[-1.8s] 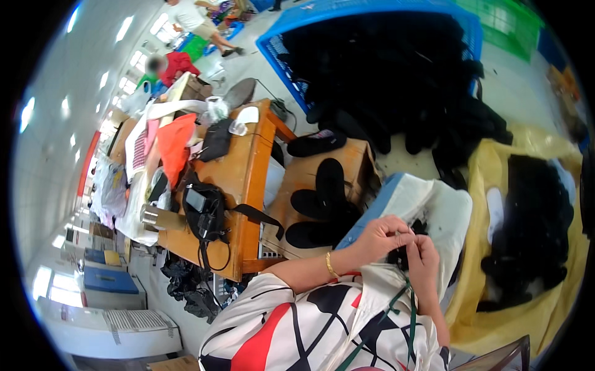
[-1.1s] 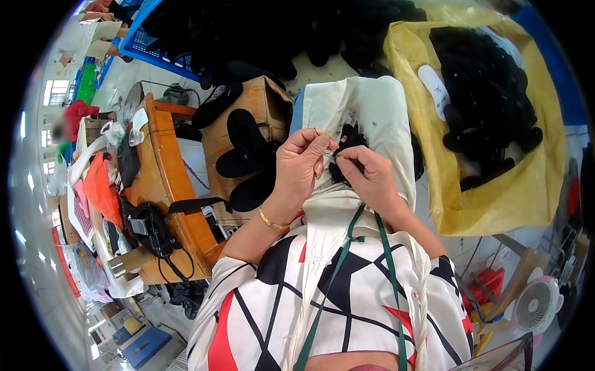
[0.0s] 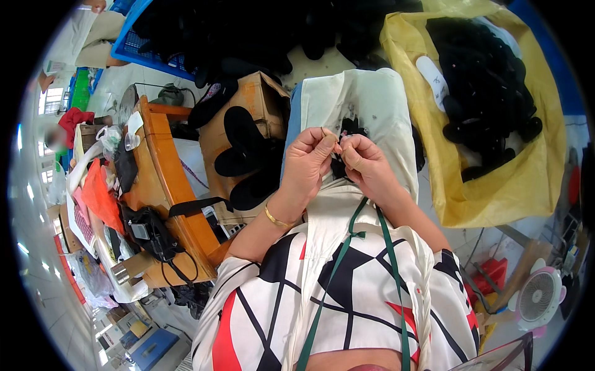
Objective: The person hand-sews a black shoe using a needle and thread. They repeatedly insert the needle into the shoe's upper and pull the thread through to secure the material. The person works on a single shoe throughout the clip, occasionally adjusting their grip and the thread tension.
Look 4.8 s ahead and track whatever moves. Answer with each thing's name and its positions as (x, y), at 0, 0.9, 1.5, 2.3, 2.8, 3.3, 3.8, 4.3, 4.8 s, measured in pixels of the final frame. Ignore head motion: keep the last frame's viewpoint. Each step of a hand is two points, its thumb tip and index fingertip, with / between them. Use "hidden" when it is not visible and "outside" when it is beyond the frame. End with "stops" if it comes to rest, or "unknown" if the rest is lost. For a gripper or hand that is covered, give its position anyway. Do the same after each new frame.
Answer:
sewing needle: (325, 133) (311, 126) (300, 125) (304, 129) (304, 130) (307, 133) (303, 137) (300, 142) (291, 140)
black thread: (337, 143) (331, 136) (318, 140) (318, 139) (318, 138) (317, 142) (326, 132) (315, 148) (303, 158)
left hand: (327, 136)/(330, 138) (314, 128)/(320, 133) (303, 126)/(309, 129) (309, 131)/(314, 136) (311, 133)/(315, 139) (309, 132)/(314, 138) (320, 137)/(320, 137) (306, 143)/(306, 147) (292, 138)/(294, 141)
right hand: (348, 146)/(346, 151) (346, 136)/(342, 139) (320, 138)/(323, 140) (324, 131)/(322, 136) (319, 138)/(323, 141) (324, 134)/(322, 141) (329, 136)/(330, 141) (324, 141)/(326, 145) (314, 173)/(319, 176)

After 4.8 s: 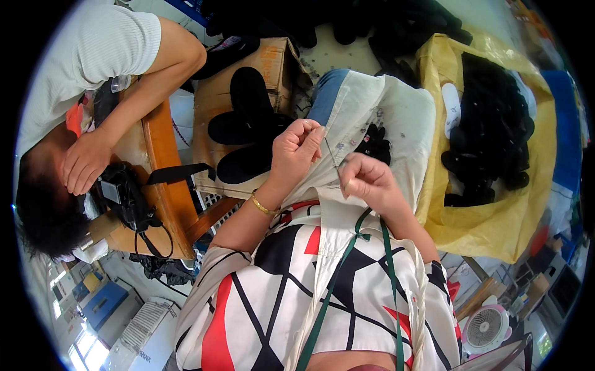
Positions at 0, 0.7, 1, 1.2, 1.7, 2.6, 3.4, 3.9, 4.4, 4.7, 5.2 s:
sewing needle: (320, 132) (301, 124) (299, 126) (299, 124) (302, 132) (250, 130) (228, 128) hidden hidden hidden hidden
black thread: (333, 159) (331, 161) (328, 162) (344, 143) (310, 146) (360, 106) (361, 110) (395, 156) (400, 172) (408, 167) (434, 152)
left hand: (322, 130)/(322, 134) (299, 123)/(303, 128) (301, 126)/(305, 132) (306, 130)/(310, 132) (305, 137)/(309, 138) (253, 133)/(252, 137) (230, 128)/(226, 134) (255, 172)/(250, 171) (326, 155)/(318, 153) (300, 81)/(298, 70) outside/(421, 351)
right hand: (348, 183)/(348, 186) (368, 160)/(371, 159) (409, 130)/(413, 123) (368, 136)/(366, 130) (312, 140)/(315, 147) (487, 101)/(482, 98) (498, 110)/(495, 107) (494, 133)/(483, 131) (494, 163)/(486, 175) (483, 160)/(477, 157) (426, 138)/(421, 137)

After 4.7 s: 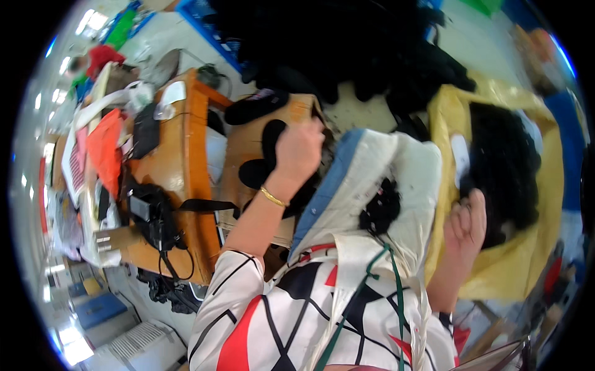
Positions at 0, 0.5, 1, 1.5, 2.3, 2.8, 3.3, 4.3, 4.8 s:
sewing needle: hidden hidden (387, 193) (333, 180) (318, 156) (304, 161) (310, 161) (352, 184) (352, 190)
black thread: (410, 213) (422, 196) (398, 203) (431, 177) (429, 166) (415, 174) stops
small metal scissors: (377, 239) (377, 239) (377, 239) (377, 239) (377, 239) (377, 239) (377, 239) (382, 232) (352, 211)
left hand: (321, 139)/(320, 130) (319, 362)/(413, 349) (382, 193)/(378, 201) (331, 178)/(329, 184) (310, 153)/(308, 162) (298, 159)/(297, 166) (301, 160)/(300, 165) (345, 180)/(348, 182) (346, 187)/(349, 189)
right hand: (479, 199)/(473, 198) (425, 186)/(421, 186) (436, 184)/(427, 185) (535, 175)/(535, 178) unknown

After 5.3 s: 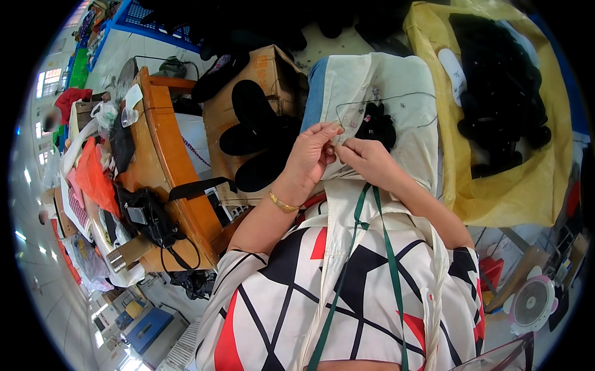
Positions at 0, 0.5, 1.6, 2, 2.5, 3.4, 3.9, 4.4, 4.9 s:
black thread: (400, 96) (414, 93) (408, 105) (412, 104) (411, 104) (360, 109) (402, 102) (415, 86) (418, 83)
small metal scissors: (336, 147) (351, 149) hidden hidden hidden (362, 155) stops
left hand: (332, 126)/(336, 127) (341, 144)/(342, 147) (355, 128)/(356, 135) (365, 149)/(355, 152) (362, 140)/(348, 139) (231, 99)/(225, 100) (243, 81)/(239, 79) (329, 80)/(313, 82) (270, 78)/(259, 82)
right hand: (339, 152)/(346, 156) (353, 154)/(354, 148) (353, 142)/(360, 145) (370, 128)/(377, 133) (376, 128)/(382, 135) (485, 148)/(487, 150) (531, 172)/(528, 172) (548, 181)/(547, 183) (438, 119)/(435, 116)

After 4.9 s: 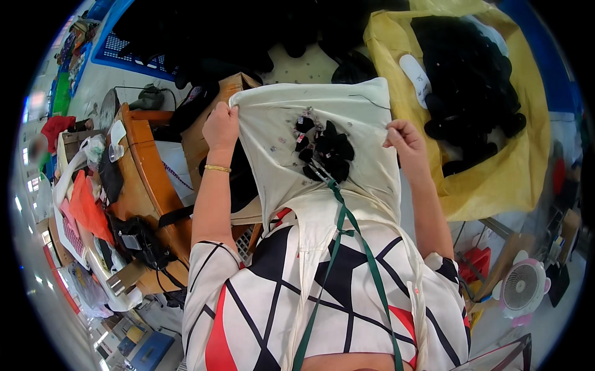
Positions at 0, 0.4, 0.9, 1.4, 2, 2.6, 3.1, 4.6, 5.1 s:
sewing needle: hidden hidden hidden hidden hidden (321, 164) (323, 146) (322, 163) (320, 169)
black thread: (370, 99) (366, 102) (359, 102) (351, 103) (350, 110) (366, 128) stops
black fabric bow: (303, 133) (305, 133) (317, 132) (314, 137) (310, 146) (314, 168) (300, 143) (320, 168) (319, 176)
left hand: (237, 108)/(228, 113) (304, 137)/(295, 136) (307, 128)/(309, 126) (314, 144)/(313, 135) (313, 151)/(317, 144) (306, 172)/(312, 160) (309, 151)/(310, 142) (308, 172)/(317, 159) (308, 175)/(316, 164)
right hand: (392, 131)/(389, 128) (367, 138)/(364, 137) (332, 124)/(330, 124) (329, 137)/(329, 133) (332, 133)/(330, 131) (337, 166)/(329, 163) (324, 152)/(327, 151) (336, 165)/(330, 161) (332, 170)/(326, 167)

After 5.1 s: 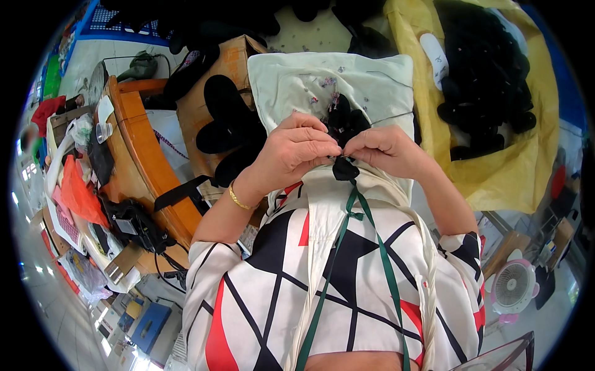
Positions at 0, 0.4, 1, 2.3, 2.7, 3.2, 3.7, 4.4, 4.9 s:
black thread: (395, 116) (392, 123) (392, 122) (389, 122) (385, 81) (380, 78) (379, 110) (418, 137) hidden
black fabric bow: (342, 164) (343, 168) (346, 170) (349, 168) (329, 146) (331, 143) (337, 138) (313, 122) (353, 112)
left hand: (326, 159)/(339, 149) (328, 165)/(337, 154) (331, 170)/(336, 159) (333, 172)/(337, 162) (326, 153)/(325, 145) (325, 148)/(326, 138) (326, 140)/(327, 132) (316, 122)/(313, 117) (261, 85)/(257, 82)
right hand: (355, 155)/(348, 152) (350, 162)/(346, 158) (355, 163)/(347, 161) (348, 161)/(337, 148) (345, 146)/(345, 135) (348, 157)/(346, 148) (359, 151)/(357, 159) (523, 166)/(523, 160) (358, 115)/(359, 110)

